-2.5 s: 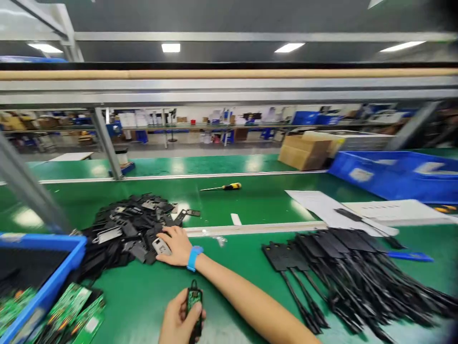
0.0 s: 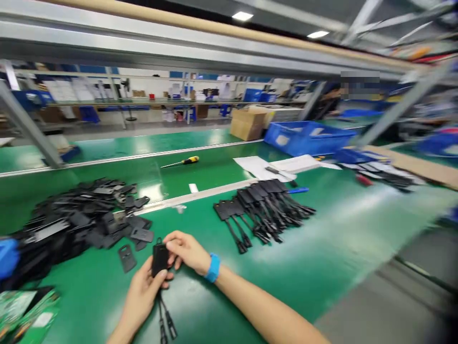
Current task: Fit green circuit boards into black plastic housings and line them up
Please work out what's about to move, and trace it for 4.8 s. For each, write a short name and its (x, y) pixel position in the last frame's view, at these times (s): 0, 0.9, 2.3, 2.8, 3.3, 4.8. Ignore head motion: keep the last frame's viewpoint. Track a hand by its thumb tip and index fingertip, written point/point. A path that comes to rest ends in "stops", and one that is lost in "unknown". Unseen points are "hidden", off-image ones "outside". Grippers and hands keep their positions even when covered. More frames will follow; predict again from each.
black housing with cabled circuit board: (160, 261) (166, 267) (163, 266) (164, 268) (167, 269) hidden
left hand: (168, 271)/(166, 256) (169, 276)/(171, 265) (166, 272)/(166, 264) (167, 273)/(168, 265) (169, 272)/(170, 270) unknown
right hand: (165, 246)/(163, 245) (164, 252)/(160, 256) (163, 258)/(169, 256) (163, 257)/(168, 253) (163, 251)/(162, 261) unknown

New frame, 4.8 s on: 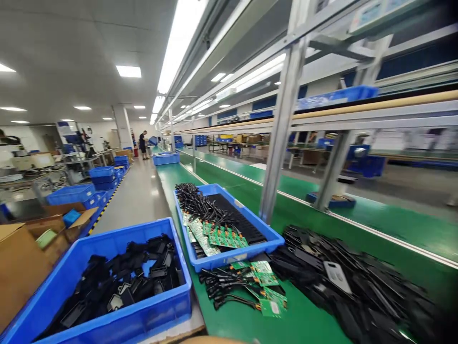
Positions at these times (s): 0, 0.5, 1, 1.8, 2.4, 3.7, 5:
green circuit board with cables: hidden (249, 272) (367, 303) hidden outside outside outside
black plastic housing: hidden hidden hidden (344, 297) outside outside outside

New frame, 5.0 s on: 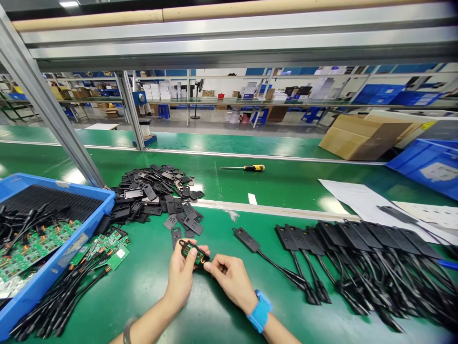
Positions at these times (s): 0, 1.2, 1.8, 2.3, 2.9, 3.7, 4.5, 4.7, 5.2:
green circuit board with cables: (193, 254) (201, 268) (195, 251) (195, 248) (206, 257) (228, 246) (240, 244) stops
black plastic housing: (193, 253) (201, 268) (195, 251) (195, 248) (206, 257) (228, 246) (240, 244) stops
black plastic cover: hidden hidden hidden (204, 224) (206, 255) (226, 244) hidden hidden hidden
green circuit board with cables: hidden hidden hidden hidden hidden hidden (144, 253) (196, 253) (196, 242)
left hand: (195, 248)/(194, 243) (214, 272)/(215, 273) (208, 263)/(202, 243) (207, 258)/(202, 244) (219, 273)/(216, 261) (212, 283)/(211, 245) (126, 281)/(131, 280) (153, 256)/(163, 246) (157, 223)/(154, 214)
right hand: (204, 262)/(213, 276) (209, 262)/(207, 268) (219, 210)/(219, 214) (205, 217)/(205, 224) (211, 247)/(214, 240) (230, 253)/(228, 234) (196, 279)/(191, 270) (199, 266)/(188, 266) (207, 261)/(205, 258)

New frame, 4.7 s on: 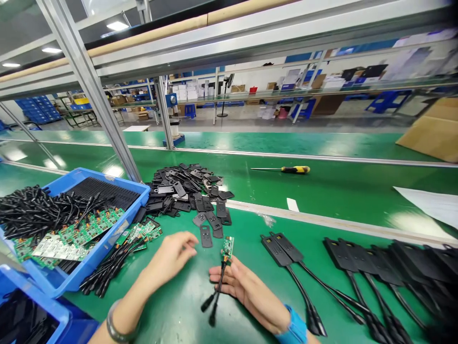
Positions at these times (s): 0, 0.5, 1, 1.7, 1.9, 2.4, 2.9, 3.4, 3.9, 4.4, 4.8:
green circuit board with cables: (228, 249) (230, 238) (232, 238) (227, 245) (225, 246) (223, 246) (224, 247) (231, 258) (231, 259) (224, 250) (221, 242)
black plastic housing: hidden (181, 209) (224, 235) (225, 244) (224, 245) (223, 245) (224, 246) (231, 258) (231, 259) (224, 250) (221, 242)
left hand: (185, 245)/(194, 238) (189, 216)/(185, 208) (230, 239)/(226, 222) (228, 237)/(226, 234) (228, 239)/(225, 234) (226, 240)/(223, 236) (226, 241)/(225, 235) (238, 264)/(240, 269) (236, 267)/(241, 271) (235, 250)/(232, 248) (234, 253)/(227, 236)
right hand: (232, 263)/(219, 261) (241, 258)/(237, 256) (246, 256)/(244, 253) (235, 261)/(241, 262) (234, 262)/(240, 276) (231, 260)/(237, 274) (231, 258)/(238, 273) (240, 258)/(234, 257) (238, 257)/(235, 261) (255, 229)/(253, 233) (233, 206)/(237, 209)

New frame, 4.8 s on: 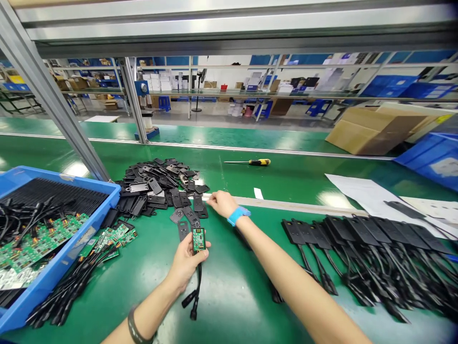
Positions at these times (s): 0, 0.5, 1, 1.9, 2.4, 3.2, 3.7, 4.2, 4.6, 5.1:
green circuit board with cables: (199, 240) (202, 239) (212, 249) (230, 240) (241, 238) stops
black plastic housing: (199, 240) (202, 239) (212, 249) (230, 240) (241, 238) stops
black plastic cover: (207, 197) (210, 213) (211, 247) (229, 238) hidden hidden hidden hidden hidden hidden
green circuit board with cables: hidden hidden hidden hidden (131, 239) (216, 238) (209, 241) (202, 241) (204, 241) (206, 242)
black plastic housing: hidden hidden hidden hidden hidden (155, 208) (203, 240) (201, 242) stops
left hand: (212, 249)/(204, 232) (215, 250)/(209, 238) (225, 266)/(220, 254) (197, 270)/(201, 243) (106, 263)/(110, 256) (153, 216)/(150, 206) (211, 250)/(208, 230) (205, 240)/(207, 231) (206, 239)/(202, 230) (206, 241)/(200, 228)
right hand: (209, 201)/(213, 204) (210, 209)/(211, 201) (217, 244)/(217, 234) (232, 246)/(230, 230) (210, 265)/(202, 254) (228, 252)/(217, 235) (230, 254)/(218, 242) (222, 259)/(208, 244) (225, 262)/(209, 247) (230, 257)/(217, 246)

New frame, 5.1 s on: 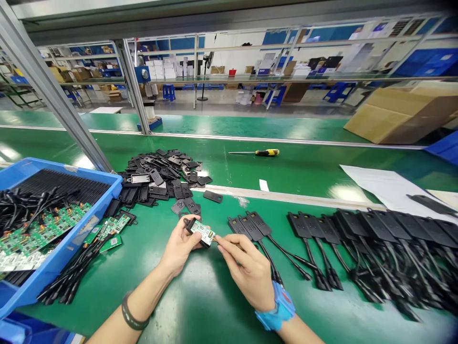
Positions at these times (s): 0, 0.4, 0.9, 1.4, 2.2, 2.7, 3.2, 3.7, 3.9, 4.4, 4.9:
green circuit board with cables: (203, 232) (201, 232) (198, 236) (199, 237) (197, 238) (204, 245) stops
black plastic housing: (197, 232) (200, 233) (198, 235) (199, 236) (197, 237) (203, 245) stops
left hand: (204, 231)/(199, 219) (205, 233)/(202, 217) (200, 229)/(201, 225) (201, 230)/(198, 224) (200, 230)/(197, 227) (214, 247)/(216, 248) (212, 251)/(216, 253) (212, 252)/(217, 252) (212, 253)/(217, 255) (213, 251)/(214, 253) (212, 249)/(213, 249)
right hand: (227, 248)/(214, 237) (222, 250)/(210, 240) (215, 250)/(209, 245) (209, 250)/(214, 268) (206, 246)/(210, 261) (217, 243)/(209, 243) (213, 245)/(210, 245) (211, 244)/(209, 246) (210, 244)/(210, 247) (210, 243)/(210, 245) (210, 246)/(206, 245)

